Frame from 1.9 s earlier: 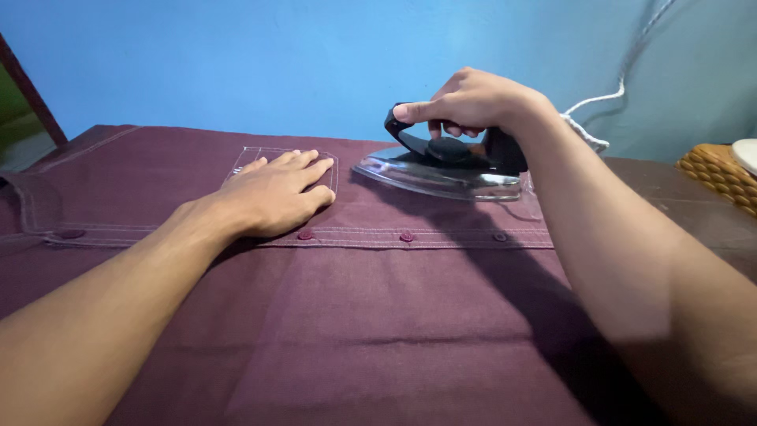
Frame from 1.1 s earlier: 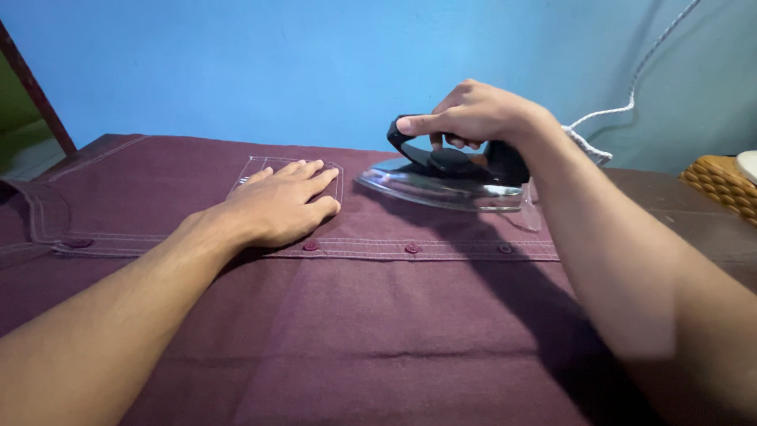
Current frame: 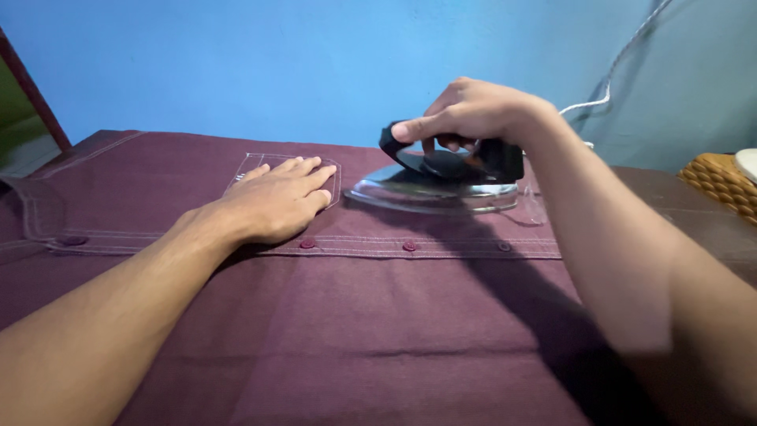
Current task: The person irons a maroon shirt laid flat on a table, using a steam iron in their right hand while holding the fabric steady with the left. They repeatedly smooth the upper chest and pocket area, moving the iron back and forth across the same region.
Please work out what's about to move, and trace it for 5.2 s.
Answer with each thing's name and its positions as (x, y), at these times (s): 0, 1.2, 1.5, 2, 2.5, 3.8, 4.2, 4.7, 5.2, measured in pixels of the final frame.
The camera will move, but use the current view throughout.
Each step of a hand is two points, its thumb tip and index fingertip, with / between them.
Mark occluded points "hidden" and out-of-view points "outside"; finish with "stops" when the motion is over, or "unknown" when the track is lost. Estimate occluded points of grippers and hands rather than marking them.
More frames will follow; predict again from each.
left hand: (322, 195)/(326, 163) (325, 198)/(326, 164) (325, 199)/(326, 165) (329, 198)/(323, 162) (327, 196)/(323, 162) (324, 188)/(318, 159) (268, 201)/(276, 180) (289, 186)/(293, 161) (289, 186)/(295, 164)
right hand: (396, 136)/(435, 154) (386, 122)/(428, 139) (393, 130)/(435, 152) (400, 137)/(438, 154) (390, 123)/(432, 145) (398, 147)/(434, 162) (404, 136)/(434, 153) (382, 135)/(420, 156) (380, 131)/(417, 150)

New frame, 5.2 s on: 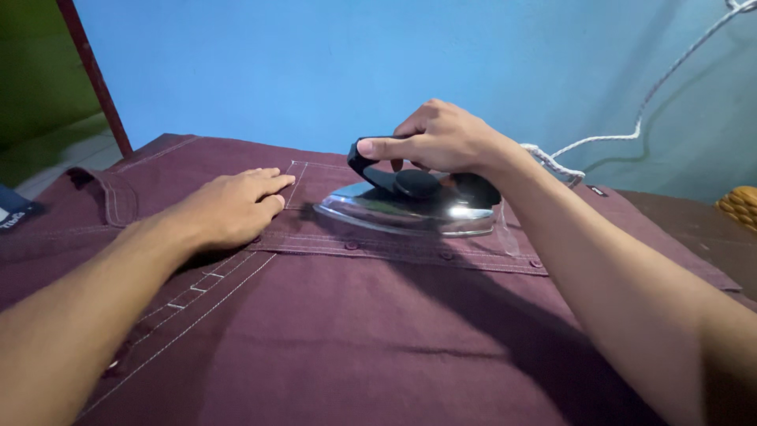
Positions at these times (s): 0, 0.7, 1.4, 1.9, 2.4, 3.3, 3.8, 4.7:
black and chrome iron: (412, 196) (403, 197) (403, 191) (390, 190) (348, 189) (304, 179) (351, 187) (331, 181)
left hand: (277, 199)/(286, 177) (281, 203)/(287, 178) (286, 199)/(292, 173) (210, 191)/(219, 165) (191, 186)/(188, 169) (188, 179)/(178, 174) (190, 178)/(165, 179) (216, 176)/(218, 165)
right hand: (362, 151)/(403, 170) (354, 155)/(397, 172) (349, 147)/(393, 166) (336, 139)/(382, 160) (283, 134)/(340, 159) (255, 122)/(290, 124) (303, 142)/(337, 159) (272, 127)/(305, 129)

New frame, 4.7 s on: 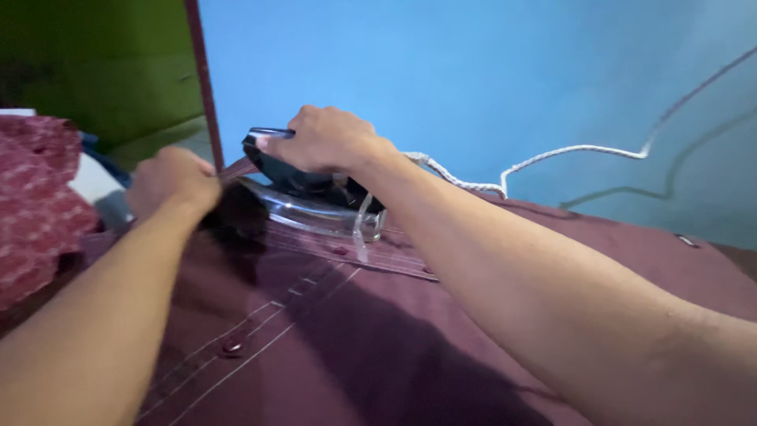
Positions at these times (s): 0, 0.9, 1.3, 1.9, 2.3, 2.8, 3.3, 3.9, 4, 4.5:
black and chrome iron: (313, 194) (341, 199) (356, 195) (419, 213) (441, 205) stops
maroon button-up shirt: (420, 319) (420, 319) (420, 319) (420, 319) (420, 319) (420, 319) (335, 311) (357, 315) (361, 316) (405, 337)
left hand: (211, 183)/(215, 173) (235, 179)/(234, 157) (233, 181)/(229, 158) (318, 193)/(322, 169) (319, 192)/(315, 175) (319, 192)/(315, 172) (324, 193)/(321, 167) (340, 197)/(332, 166) (344, 197)/(335, 167) (346, 195)/(336, 171)
right hand: (253, 140)/(292, 143) (290, 142)/(329, 152) (307, 140)/(346, 157) (383, 161)/(420, 181) (409, 156)/(443, 148) (506, 193)/(505, 198) (545, 222)/(537, 205) (543, 227)/(538, 200) (550, 230)/(542, 202) (594, 178)/(577, 192)

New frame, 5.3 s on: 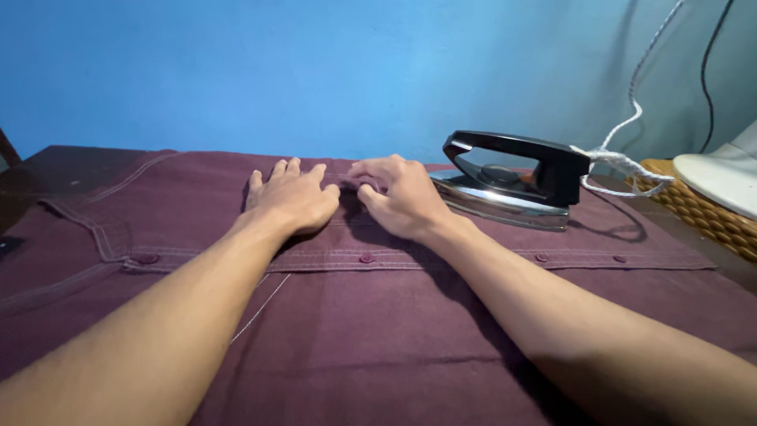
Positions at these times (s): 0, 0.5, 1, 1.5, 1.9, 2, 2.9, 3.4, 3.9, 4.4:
black and chrome iron: (502, 187) (502, 187) (502, 187) (495, 193) (483, 191) (479, 191) (471, 183) stops
right hand: (366, 191)/(354, 179) (369, 198)/(357, 189) (472, 118)/(476, 123) (465, 131)/(472, 154) (438, 142)/(451, 152) (432, 142)/(452, 156) (422, 134)/(448, 155) (431, 137)/(453, 153) (429, 132)/(445, 139) (429, 133)/(444, 139)

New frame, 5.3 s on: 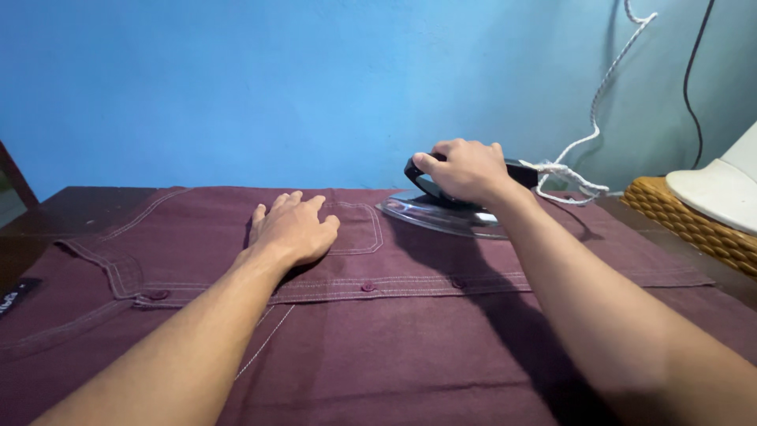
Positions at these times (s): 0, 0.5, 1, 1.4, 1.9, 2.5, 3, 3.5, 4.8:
black and chrome iron: (459, 205) (462, 204) (453, 207) (454, 204) (449, 206) (445, 206) (446, 205) (447, 214) (351, 213)
left hand: (331, 221)/(315, 195) (330, 221)/(326, 193) (332, 221)/(335, 199) (332, 220)/(333, 198) (331, 221)/(333, 199) (333, 220)/(335, 198) (333, 220)/(335, 198) (337, 220)/(338, 198) (232, 216)/(220, 211)
right hand: (417, 160)/(432, 164) (416, 161)/(435, 166) (419, 165)/(430, 175) (411, 162)/(427, 165) (409, 165)/(426, 177) (398, 165)/(419, 166) (396, 158)/(421, 168) (402, 169)/(425, 183) (291, 166)/(333, 184)

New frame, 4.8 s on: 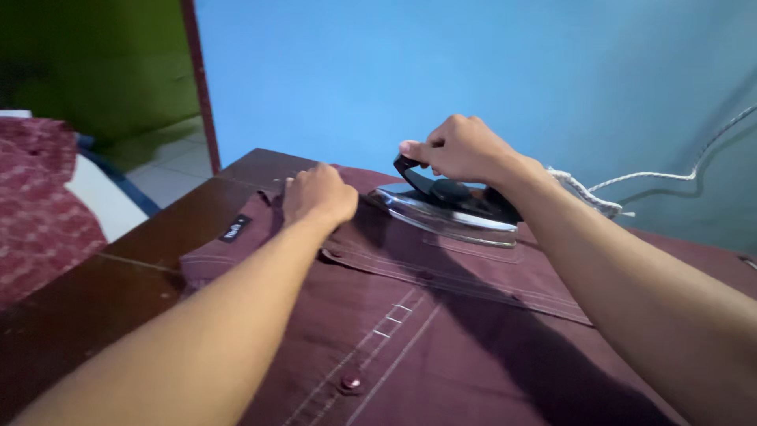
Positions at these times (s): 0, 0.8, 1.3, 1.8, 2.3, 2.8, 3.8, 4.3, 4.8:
black and chrome iron: (450, 202) (416, 201) (409, 201) (410, 203) (438, 201) (454, 205) (479, 211) (465, 207) (449, 199)
left hand: (339, 188)/(328, 182) (320, 191)/(301, 154) (314, 164)/(295, 162) (333, 152)/(316, 160) (332, 181)/(307, 160) (354, 204)/(331, 155) (364, 194)/(350, 173) (381, 194)/(356, 169) (390, 194)/(365, 174)
right hand: (402, 149)/(436, 172) (374, 154)/(389, 173) (364, 159)/(384, 175) (361, 156)/(380, 172) (393, 151)/(421, 170) (415, 151)/(436, 170) (441, 154)/(465, 181) (426, 147)/(452, 172) (413, 141)/(440, 165)

